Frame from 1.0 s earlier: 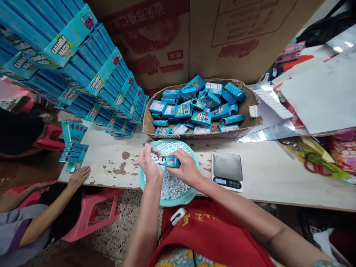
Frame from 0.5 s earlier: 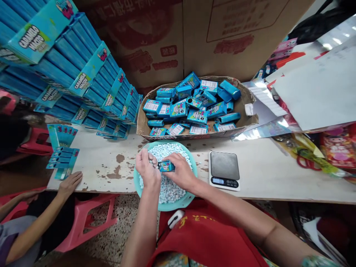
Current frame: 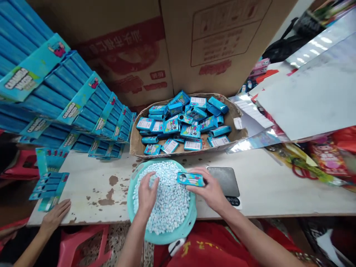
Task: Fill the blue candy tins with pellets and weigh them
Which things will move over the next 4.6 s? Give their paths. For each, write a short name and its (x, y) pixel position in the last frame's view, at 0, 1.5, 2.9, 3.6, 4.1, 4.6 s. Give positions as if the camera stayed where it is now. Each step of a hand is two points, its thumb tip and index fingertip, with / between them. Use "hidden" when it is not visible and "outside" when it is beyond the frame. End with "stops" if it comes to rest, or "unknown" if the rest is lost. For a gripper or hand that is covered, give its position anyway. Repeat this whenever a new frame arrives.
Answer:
blue candy tin: (190, 179) (226, 174) stops
blue candy tin: hidden (189, 201) (166, 200) hidden hidden (167, 193)
left hand: (158, 175)/(156, 171) (164, 181)/(163, 182) (143, 180)/(148, 186) unknown
right hand: (187, 185)/(189, 173) (187, 203)/(189, 195) (166, 205)/(164, 195) unknown

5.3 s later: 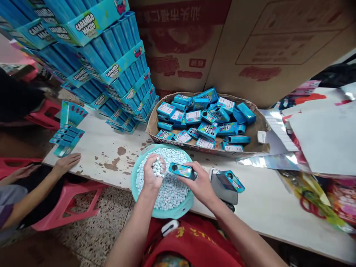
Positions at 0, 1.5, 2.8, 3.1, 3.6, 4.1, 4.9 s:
blue candy tin: (181, 171) (172, 171) (289, 254) (281, 246) (270, 225) (272, 228) (284, 245)
left hand: (159, 157)/(159, 161) (160, 148)/(161, 154) (227, 179)/(244, 172) (215, 168)/(218, 162) (174, 161)/(171, 165) (233, 154)/(227, 163) (246, 152)/(238, 162)
right hand: (179, 176)/(182, 168) (168, 176)/(170, 168) (293, 261)/(303, 258) (285, 253)/(294, 249) (271, 229)/(280, 226) (276, 234)/(283, 230) (291, 249)/(297, 247)

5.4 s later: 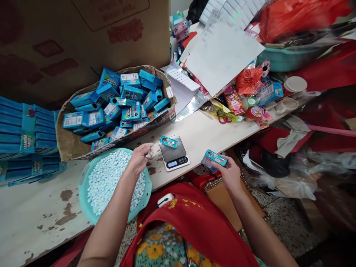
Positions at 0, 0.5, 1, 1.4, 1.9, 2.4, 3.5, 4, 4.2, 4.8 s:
blue candy tin: (169, 142) (169, 142) (173, 144) (169, 143) (57, 191) (67, 201) stops
blue candy tin: (214, 160) (216, 163) (215, 162) (214, 159) (172, 145) stops
left hand: (152, 147)/(152, 145) (166, 141)/(163, 144) (173, 142)/(170, 141) (165, 145)/(163, 144) (51, 200)/(49, 206) (56, 217)/(54, 217) unknown
right hand: (213, 162)/(218, 156) (215, 165)/(221, 158) (215, 163)/(220, 158) (214, 160)/(219, 155) (169, 149)/(173, 141) (189, 150)/(194, 141) (189, 152)/(192, 148) (160, 168)/(155, 166) (153, 157)/(150, 156) (133, 170)/(132, 170)

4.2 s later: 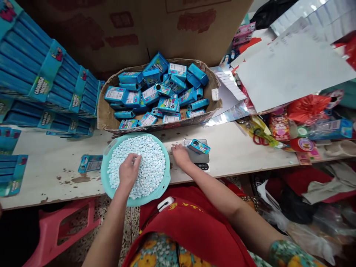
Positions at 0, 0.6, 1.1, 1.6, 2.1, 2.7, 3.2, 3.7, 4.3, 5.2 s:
blue candy tin: (199, 147) (199, 147) (199, 147) (199, 147) (199, 147) (199, 147) (199, 147) (200, 143) (36, 176) (49, 170)
blue candy tin: (169, 105) (169, 105) (169, 105) (169, 105) (169, 105) (169, 105) (169, 105) (169, 105) (169, 105) (177, 133)
left hand: (142, 158)/(140, 160) (130, 155)/(133, 164) (158, 150)/(158, 150) (197, 141)/(201, 144) (200, 140)/(203, 140) (198, 140)/(196, 138) (204, 142)/(200, 143) (164, 152)/(162, 140) (45, 175)/(30, 179) (130, 158)/(123, 154)
right hand: (175, 152)/(172, 150) (162, 158)/(161, 157) (179, 165)/(176, 160) (220, 172)/(217, 169) (223, 169)/(220, 167) (227, 172)/(223, 171) (230, 175)/(226, 173) (203, 150)/(206, 142) (157, 128)/(159, 120) (170, 136)/(178, 127)

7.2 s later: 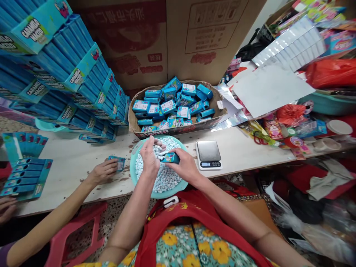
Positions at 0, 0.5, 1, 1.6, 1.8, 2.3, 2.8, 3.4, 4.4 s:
blue candy tin: (170, 157) (170, 154) (171, 155) (184, 154) (181, 156) (166, 160) (167, 158) (168, 157) (169, 155)
left hand: (153, 136)/(157, 141) (154, 135)/(159, 144) (158, 136)/(162, 149) (172, 149)/(169, 146) (164, 151)/(163, 153) (149, 142)/(150, 144) (147, 136)/(150, 140) (154, 136)/(153, 139) (159, 135)/(161, 138)
right hand: (167, 162)/(169, 153) (167, 159)/(169, 151) (167, 160)/(169, 151) (184, 157)/(187, 148) (180, 158)/(184, 150) (165, 162)/(164, 155) (163, 160)/(165, 152) (166, 159)/(168, 151) (170, 157)/(172, 148)

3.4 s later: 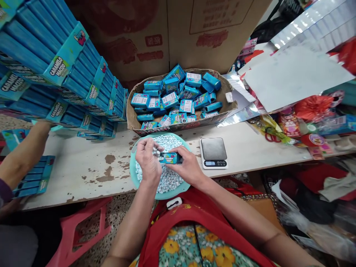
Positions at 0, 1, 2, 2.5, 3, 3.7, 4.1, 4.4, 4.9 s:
blue candy tin: (170, 158) (171, 155) (219, 143) stops
blue candy tin: hidden hidden (181, 111) (190, 153) (196, 159) (166, 160) (167, 156) (168, 153) (169, 152)
left hand: (152, 138)/(152, 141) (158, 136)/(160, 140) (189, 112)/(179, 107) (185, 143)/(188, 146) (166, 149)/(162, 149) (146, 143)/(148, 145) (148, 138)/(151, 145) (150, 135)/(152, 142) (152, 132)/(154, 138)
right hand: (167, 162)/(169, 153) (171, 160)/(174, 149) (227, 145)/(240, 136) (193, 163)/(193, 144) (193, 159)/(196, 153) (163, 166)/(164, 157) (163, 163)/(163, 153) (164, 161)/(165, 151) (166, 158)/(166, 148)

